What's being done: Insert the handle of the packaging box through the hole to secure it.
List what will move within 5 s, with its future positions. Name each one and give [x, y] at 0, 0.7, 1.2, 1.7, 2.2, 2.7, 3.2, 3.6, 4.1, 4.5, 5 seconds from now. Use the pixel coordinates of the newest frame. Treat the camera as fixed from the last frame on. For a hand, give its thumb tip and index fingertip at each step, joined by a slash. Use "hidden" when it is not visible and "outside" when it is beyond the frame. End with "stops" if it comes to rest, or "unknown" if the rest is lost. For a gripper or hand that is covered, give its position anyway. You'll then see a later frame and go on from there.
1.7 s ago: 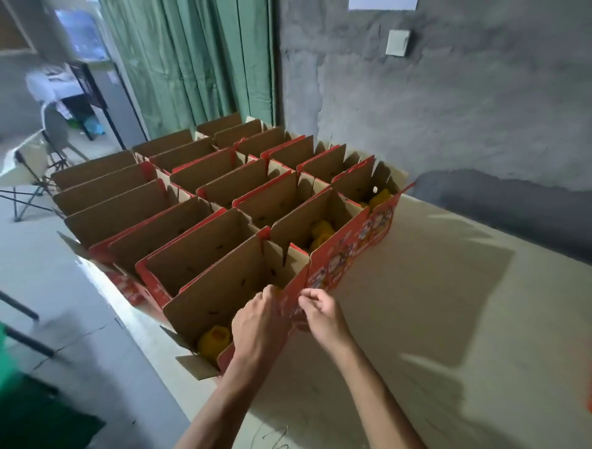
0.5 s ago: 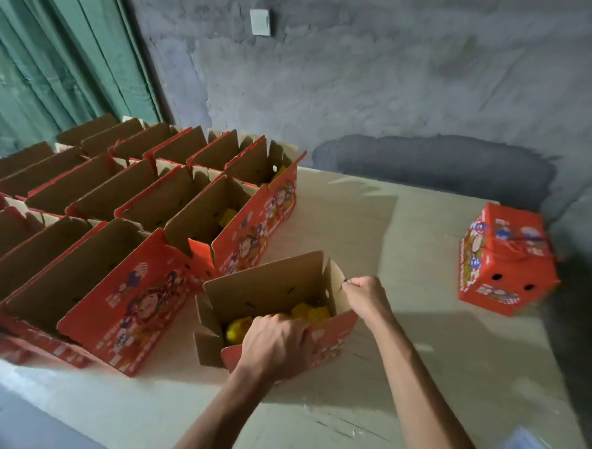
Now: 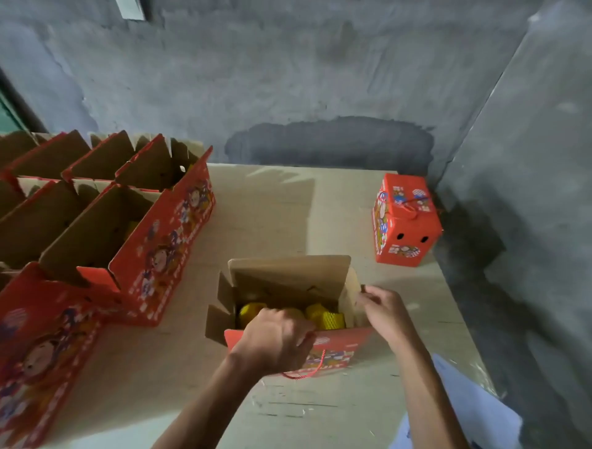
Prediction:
red cardboard fruit box with rope handle: [292, 317] [293, 322] [293, 323] [295, 323] [295, 325] stops
left hand: [316, 331]/[300, 336] [203, 296]/[221, 285] [248, 321]/[252, 300] [258, 319]/[253, 308] [263, 312]/[239, 270] [249, 303]/[247, 288] [251, 303]/[249, 286] [256, 297]/[253, 286] [255, 297]/[235, 273] [267, 300]/[267, 284] [264, 307]/[272, 289]
right hand: [355, 294]/[352, 296] [345, 317]/[339, 304] [350, 330]/[338, 304] [336, 304]/[341, 299] [334, 302]/[347, 276] [333, 298]/[336, 284] [330, 301]/[328, 285] [329, 300]/[325, 283] [325, 292]/[328, 280] [325, 300]/[324, 284] [326, 308]/[323, 287]

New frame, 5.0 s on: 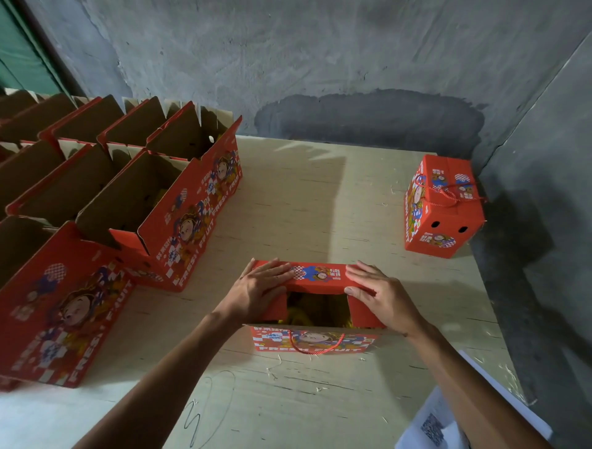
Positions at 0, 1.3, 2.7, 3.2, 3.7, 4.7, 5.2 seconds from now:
left hand: [284, 285]/[294, 268] [284, 293]/[270, 282] [289, 288]/[294, 274] [286, 290]/[292, 279] [287, 291]/[288, 275] [241, 259]/[279, 268] [278, 290]/[277, 269]
right hand: [348, 291]/[346, 270] [354, 295]/[357, 282] [369, 290]/[374, 287] [356, 289]/[353, 272] [355, 296]/[351, 288] [412, 269]/[386, 298] [363, 277]/[364, 278]

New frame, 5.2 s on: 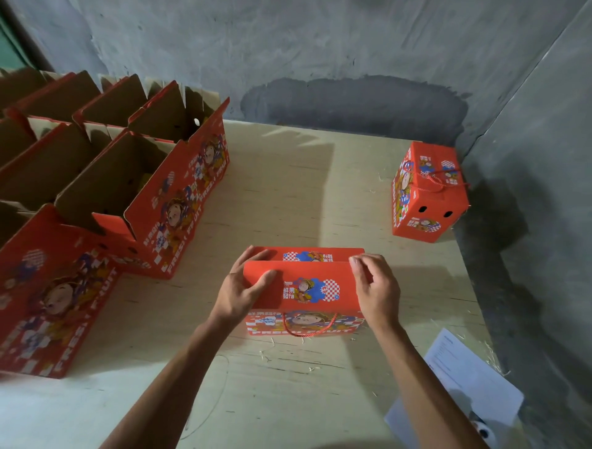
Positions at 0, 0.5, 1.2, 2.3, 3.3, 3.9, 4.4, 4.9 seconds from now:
left hand: [274, 273]/[271, 252] [269, 271]/[268, 250] [283, 287]/[273, 260] [306, 312]/[289, 270] [269, 272]/[259, 257] [269, 271]/[258, 256] [268, 272]/[254, 255] [267, 255]/[263, 238]
right hand: [357, 259]/[357, 260] [322, 285]/[341, 257] [318, 281]/[335, 264] [323, 273]/[328, 274] [302, 273]/[307, 275] [355, 271]/[359, 274] [354, 273]/[355, 269] [360, 282]/[361, 285]

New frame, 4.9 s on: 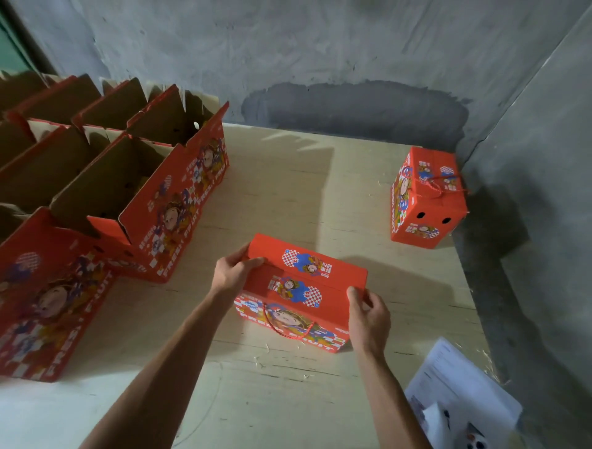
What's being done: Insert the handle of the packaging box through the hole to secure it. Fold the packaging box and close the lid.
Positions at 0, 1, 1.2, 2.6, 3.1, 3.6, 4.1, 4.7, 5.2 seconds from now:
red cardboard fruit box with rope handle: [300, 292] [288, 300] [287, 300] [322, 239] [360, 209] [380, 194] stops
left hand: [263, 260]/[259, 242] [271, 274]/[263, 298] [264, 282]/[257, 305] [319, 275]/[293, 221] [362, 225]/[352, 188] [379, 201]/[372, 188] [381, 199]/[373, 182] [351, 204]/[349, 192] [205, 242]/[206, 235]
right hand: [356, 288]/[357, 291] [323, 292]/[313, 327] [317, 295]/[313, 302] [324, 147]/[319, 169] [379, 132]/[375, 148] [405, 126]/[402, 134] [410, 127]/[409, 141] [409, 170]/[401, 175] [243, 218]/[244, 233]

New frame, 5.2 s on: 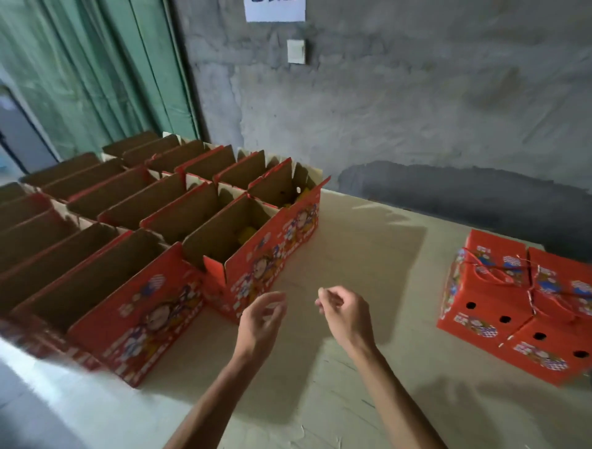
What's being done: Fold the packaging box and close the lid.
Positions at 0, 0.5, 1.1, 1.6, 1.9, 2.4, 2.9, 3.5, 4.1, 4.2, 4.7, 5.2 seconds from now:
red cardboard fruit box with rope handle: [236, 252] [246, 253] [256, 259] [304, 313] [357, 340] [374, 360] [364, 358] [367, 364] [371, 366] [372, 362] [373, 374] [366, 374]
left hand: [284, 305]/[286, 298] [200, 265]/[200, 277] [217, 258]/[194, 264] [237, 301]/[245, 292] [289, 312]/[298, 307] [327, 312]/[337, 318] [328, 345]/[335, 325] [344, 336]/[333, 325] [337, 323]/[349, 319] [338, 319]/[348, 319] [340, 319]/[339, 337] [336, 342]/[321, 314]
right hand: [323, 291]/[321, 306] [226, 240]/[229, 263] [246, 268]/[257, 272] [263, 333]/[252, 345] [309, 352]/[294, 366] [394, 386]/[382, 412] [474, 413]/[466, 420] [447, 386]/[459, 382] [433, 369]/[443, 362] [429, 370]/[453, 353] [423, 365]/[444, 364] [416, 378]/[437, 358]

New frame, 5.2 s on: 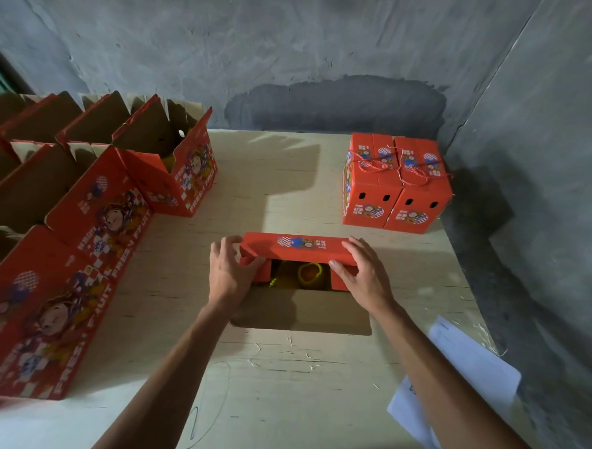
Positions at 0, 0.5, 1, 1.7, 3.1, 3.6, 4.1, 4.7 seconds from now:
left hand: [263, 260]/[242, 242] [263, 253]/[265, 239] [256, 263]/[260, 255] [255, 263]/[251, 266] [294, 318]/[274, 268] [282, 299]/[272, 292] [256, 256]/[252, 243] [268, 269]/[262, 252]
right hand: [333, 261]/[345, 241] [338, 260]/[344, 242] [341, 264]/[345, 249] [340, 263]/[346, 254] [330, 280]/[333, 269] [335, 274]/[328, 284] [343, 249]/[348, 249] [335, 265]/[340, 257]

